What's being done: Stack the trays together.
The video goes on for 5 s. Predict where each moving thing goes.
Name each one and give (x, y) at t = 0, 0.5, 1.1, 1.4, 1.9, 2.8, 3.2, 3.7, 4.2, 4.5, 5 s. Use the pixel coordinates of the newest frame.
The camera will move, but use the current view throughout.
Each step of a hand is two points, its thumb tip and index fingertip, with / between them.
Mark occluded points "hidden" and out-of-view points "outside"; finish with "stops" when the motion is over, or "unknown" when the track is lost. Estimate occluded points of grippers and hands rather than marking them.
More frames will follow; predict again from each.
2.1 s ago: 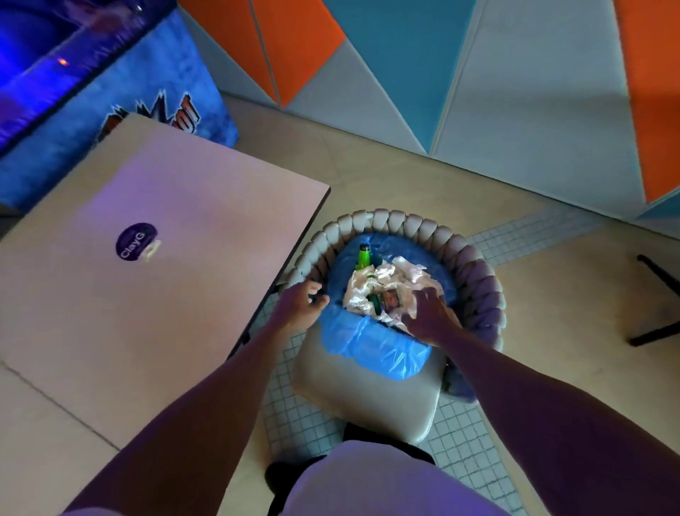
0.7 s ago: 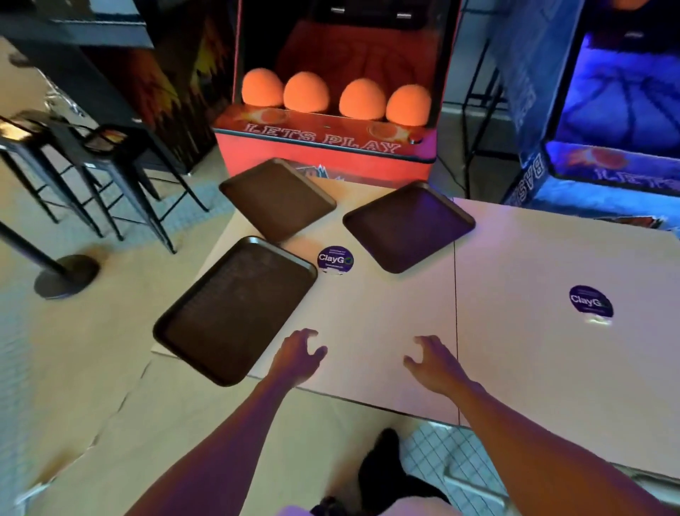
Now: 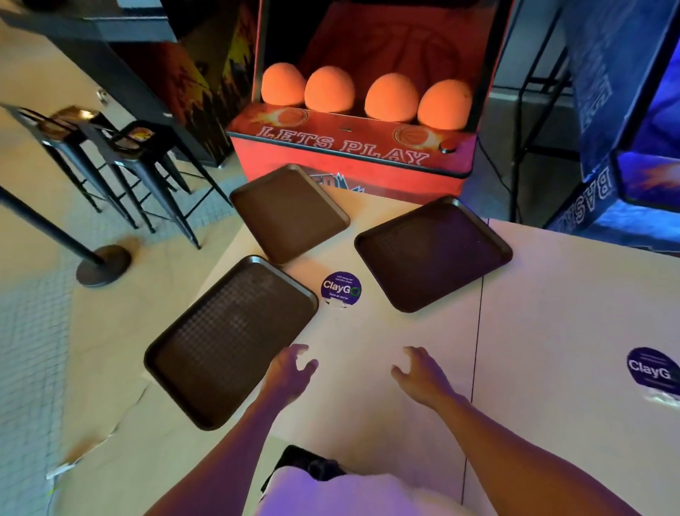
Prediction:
black plastic tray: (232, 339) (232, 339) (234, 331) (224, 342) (251, 348) (350, 368) (370, 371) (368, 374) stops
left hand: (315, 360)/(308, 348) (246, 342)/(241, 338) (164, 391)/(153, 390) (182, 413)/(168, 412) (171, 399)/(179, 402) (266, 378)/(269, 364) (277, 377)/(284, 355) (276, 392)/(279, 379) (277, 398)/(279, 381) (281, 395)/(279, 383) (281, 395)/(279, 383)
right hand: (393, 366)/(404, 349) (332, 327)/(346, 319) (291, 308)/(309, 291) (290, 320)/(296, 317) (330, 360)/(338, 354) (417, 443)/(435, 431) (441, 452)/(451, 446) (441, 455)/(449, 448) stops

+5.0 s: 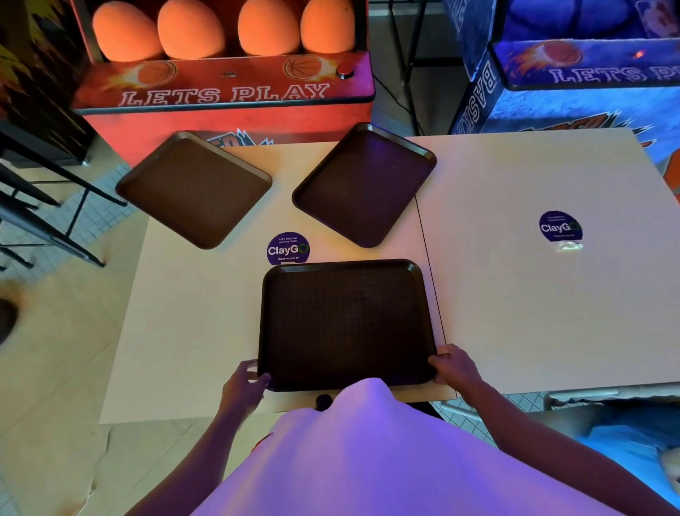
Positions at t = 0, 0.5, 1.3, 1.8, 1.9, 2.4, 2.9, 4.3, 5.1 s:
brown plastic tray: (193, 188) (193, 188) (192, 187) (192, 210) (193, 221) (175, 283) (145, 325) (167, 333) (226, 300)
left hand: (269, 375)/(262, 365) (257, 335)/(255, 331) (220, 269)/(203, 239) (213, 305)/(197, 273) (207, 318)/(189, 287) (166, 386)/(151, 369) (142, 406)/(138, 421) (92, 409)/(81, 403) (131, 337)/(127, 332)
right hand: (432, 360)/(434, 356) (426, 331)/(425, 327) (331, 328)/(332, 323) (298, 324)/(299, 323) (290, 326)/(291, 325) (249, 322)/(251, 320) (229, 325)/(233, 320) (205, 287)/(213, 263) (279, 250)/(290, 253)

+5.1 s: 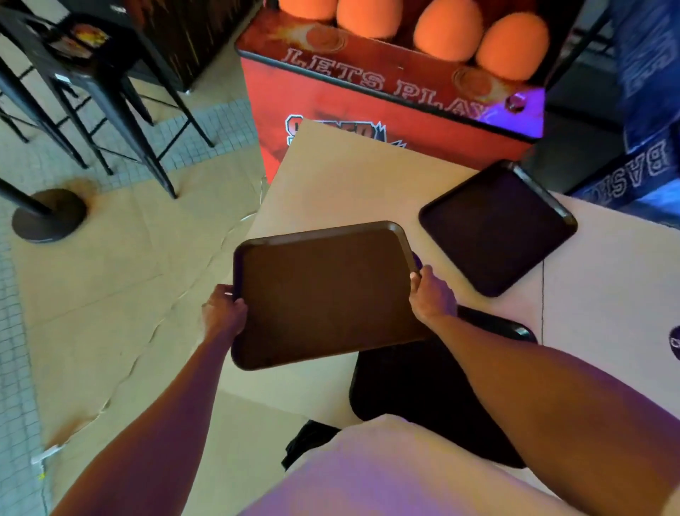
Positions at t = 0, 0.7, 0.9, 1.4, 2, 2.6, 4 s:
brown plastic tray: (327, 295) (407, 349) (408, 355) (397, 352) (394, 352) (400, 347) (399, 393)
left hand: (238, 302)/(234, 294) (363, 337)/(363, 322) (371, 355)/(371, 333) (372, 374)/(371, 340) (358, 395)/(368, 348) (368, 389)/(376, 343) (453, 258)/(434, 257)
right hand: (416, 273)/(422, 278) (547, 392)/(548, 402) (554, 407)/(556, 410) (537, 430)/(545, 416) (535, 425)/(539, 411) (542, 417)/(546, 406) (521, 376)/(521, 369)

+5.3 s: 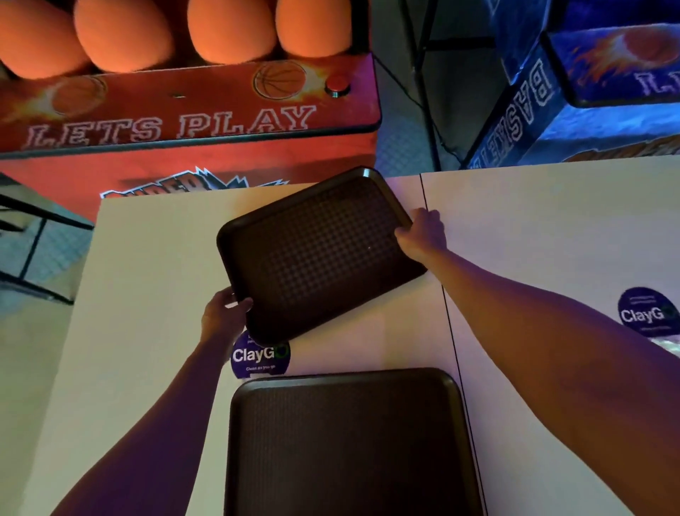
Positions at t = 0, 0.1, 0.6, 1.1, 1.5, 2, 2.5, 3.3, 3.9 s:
black plastic tray: (321, 254) (325, 260) (337, 294) (326, 435) (333, 503) outside outside outside outside
left hand: (249, 301)/(238, 290) (246, 306)/(238, 292) (224, 325)/(227, 296) (194, 438)/(205, 397) (198, 502)/(207, 458) outside/(216, 501) outside/(220, 495) outside/(226, 511) outside/(230, 503)
right hand: (398, 228)/(415, 219) (402, 233)/(415, 229) (447, 290)/(456, 279) (463, 439)/(475, 422) (472, 491)/(479, 474) (475, 515)/(479, 494) outside/(483, 497) outside outside

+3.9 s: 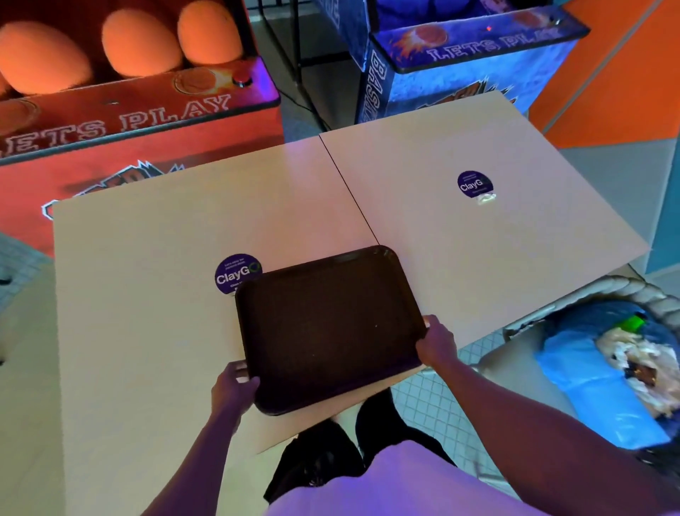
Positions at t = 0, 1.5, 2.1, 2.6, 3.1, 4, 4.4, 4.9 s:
black plastic tray: (329, 328) (419, 307) (438, 277) (465, 228) (479, 180) hidden hidden (490, 124)
left hand: (256, 382)/(248, 367) (347, 360)/(338, 326) (353, 293)/(355, 274) (393, 252)/(393, 232) (422, 210)/(417, 198) unknown
right hand: (425, 341)/(425, 320) (506, 345)/(503, 325) (509, 338)/(513, 324) (536, 277)/(535, 269) (551, 214)/(544, 208) unknown

